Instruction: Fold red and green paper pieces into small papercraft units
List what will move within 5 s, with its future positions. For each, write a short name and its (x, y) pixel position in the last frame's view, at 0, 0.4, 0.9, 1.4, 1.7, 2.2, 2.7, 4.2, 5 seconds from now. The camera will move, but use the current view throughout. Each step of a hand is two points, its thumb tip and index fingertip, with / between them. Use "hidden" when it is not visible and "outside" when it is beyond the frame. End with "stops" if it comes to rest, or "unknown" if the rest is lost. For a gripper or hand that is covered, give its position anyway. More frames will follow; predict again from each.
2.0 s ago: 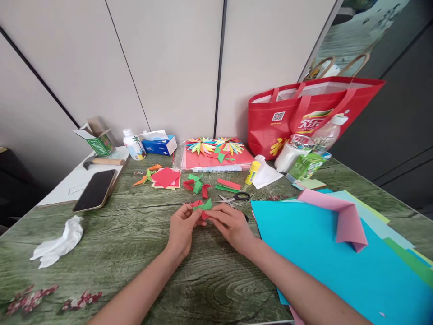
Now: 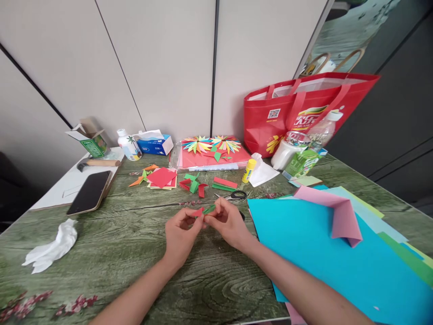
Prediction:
red and green folded paper unit: (203, 212) (200, 209) (201, 213) (206, 211) (210, 203) (206, 205) (206, 208) (207, 210) (203, 205)
left hand: (205, 217)/(202, 216) (201, 209)/(197, 211) (204, 213)/(199, 215) (208, 217)/(205, 211) (208, 218)/(205, 210) (204, 213)/(201, 212) (205, 214)/(203, 214) (207, 216)/(206, 217) (201, 209)/(200, 211)
right hand: (205, 218)/(220, 216) (204, 222)/(207, 217) (210, 217)/(204, 220) (206, 220)/(208, 220) (209, 212)/(211, 210) (208, 215)/(205, 214) (209, 211)/(216, 206) (211, 215)/(213, 216) (209, 212)/(211, 202)

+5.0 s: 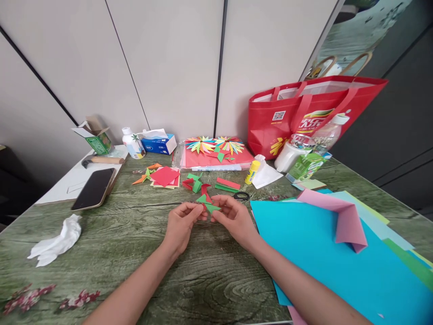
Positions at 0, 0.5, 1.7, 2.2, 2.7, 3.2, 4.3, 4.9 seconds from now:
red and green folded paper unit: (206, 205) (209, 205) (209, 212) (207, 214) (208, 215) (209, 213) (206, 213) (204, 212)
left hand: (204, 209)/(204, 211) (207, 212)/(206, 210) (210, 213)/(207, 213) (210, 213)/(208, 214) (212, 215)/(206, 210) (210, 215)/(206, 211) (210, 217)/(201, 216) (208, 212)/(202, 209)
right hand: (213, 212)/(214, 202) (213, 211)/(217, 210) (211, 213)/(213, 213) (210, 215)/(212, 213) (211, 217)/(214, 216) (212, 212)/(216, 216) (210, 217)/(211, 217) (211, 219)/(210, 215)

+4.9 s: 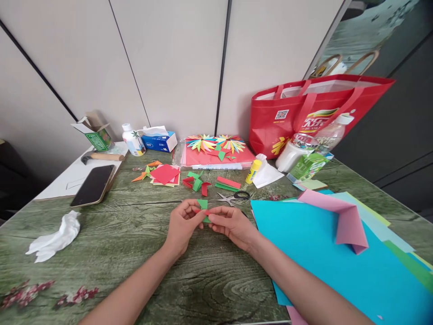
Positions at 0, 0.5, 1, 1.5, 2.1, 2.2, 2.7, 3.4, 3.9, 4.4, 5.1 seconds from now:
red and green folded paper unit: (204, 211) (209, 210) (205, 208) (209, 211) (209, 215) stops
left hand: (208, 211)/(202, 208) (210, 212)/(207, 209) (207, 210)/(202, 206) (208, 211)/(207, 209) (210, 213)/(208, 214) stops
right hand: (211, 218)/(210, 213) (212, 217)/(216, 215) (214, 210)/(213, 218) (210, 214)/(216, 219) (211, 218)/(213, 219) (210, 220)/(214, 220) (209, 222)/(217, 222) (214, 222)/(216, 221) (211, 224)/(214, 217) (209, 223)/(215, 215) (209, 225)/(213, 222)

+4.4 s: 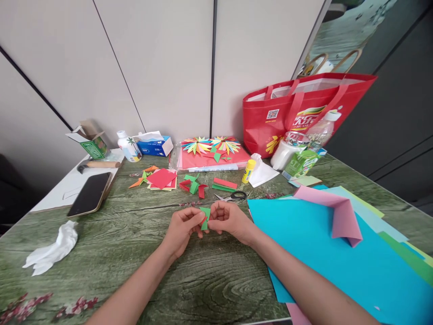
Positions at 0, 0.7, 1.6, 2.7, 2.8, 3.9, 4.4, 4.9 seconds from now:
left hand: (207, 215)/(206, 220) (209, 216)/(206, 220) (206, 213)/(201, 216) (211, 217)/(207, 218) (210, 216)/(207, 216) (207, 216)/(204, 198) (206, 212)/(202, 203) (202, 209)/(198, 204)
right hand: (206, 225)/(212, 217) (207, 227)/(210, 224) (208, 223)/(210, 218) (209, 221)/(214, 213) (209, 219)/(212, 212) (209, 215)/(207, 211) (209, 211)/(206, 209) (209, 215)/(207, 208)

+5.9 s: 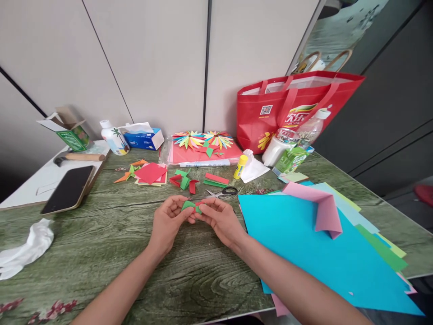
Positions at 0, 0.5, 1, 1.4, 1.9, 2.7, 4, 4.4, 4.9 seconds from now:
right hand: (203, 206)/(203, 203) (203, 206)/(202, 202) (200, 207)/(200, 203) (198, 211)/(198, 205) stops

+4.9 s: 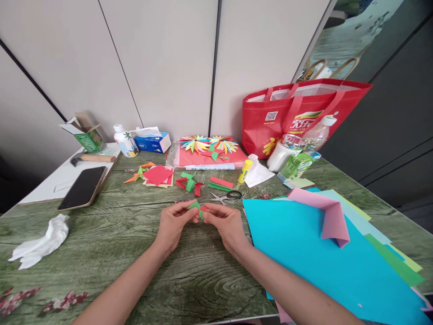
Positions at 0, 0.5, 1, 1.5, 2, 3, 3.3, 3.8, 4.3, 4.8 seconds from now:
left hand: (199, 210)/(198, 203) (200, 211)/(200, 202) (201, 213)/(199, 203) (200, 212)/(200, 206) (202, 212)/(201, 219) (200, 211)/(196, 213) (199, 211)/(200, 209) (196, 208)/(194, 212) (197, 208)/(194, 217) (197, 209)/(193, 218)
right hand: (203, 214)/(204, 205) (201, 214)/(204, 211) (201, 214)/(205, 209) (200, 215)/(202, 213) (200, 215)/(205, 211) (203, 215)/(201, 215) (202, 218)/(198, 214) (202, 221)/(202, 214) (199, 217)/(204, 216) (201, 218)/(199, 219)

